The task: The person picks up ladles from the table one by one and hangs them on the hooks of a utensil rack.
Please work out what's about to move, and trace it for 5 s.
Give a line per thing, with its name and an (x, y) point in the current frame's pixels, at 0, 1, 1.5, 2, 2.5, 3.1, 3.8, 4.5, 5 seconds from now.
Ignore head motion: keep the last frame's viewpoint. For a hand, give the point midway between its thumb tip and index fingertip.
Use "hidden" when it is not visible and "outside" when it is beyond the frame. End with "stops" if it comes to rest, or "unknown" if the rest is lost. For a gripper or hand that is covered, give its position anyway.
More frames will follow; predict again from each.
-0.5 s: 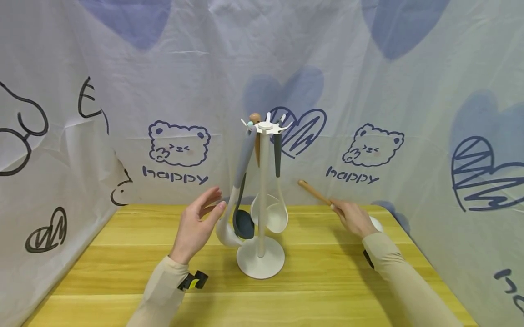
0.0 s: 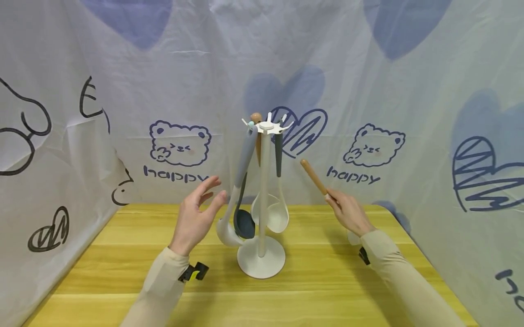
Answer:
white ladle with wooden handle: (327, 194) (319, 186) (313, 182) (309, 176) (306, 174) (305, 173) (297, 175) (295, 179) (289, 180)
left hand: (223, 185) (234, 151) unknown
right hand: (320, 192) (312, 182) (308, 174) (305, 171) (301, 169) (299, 167) (293, 170) (291, 175) (284, 179)

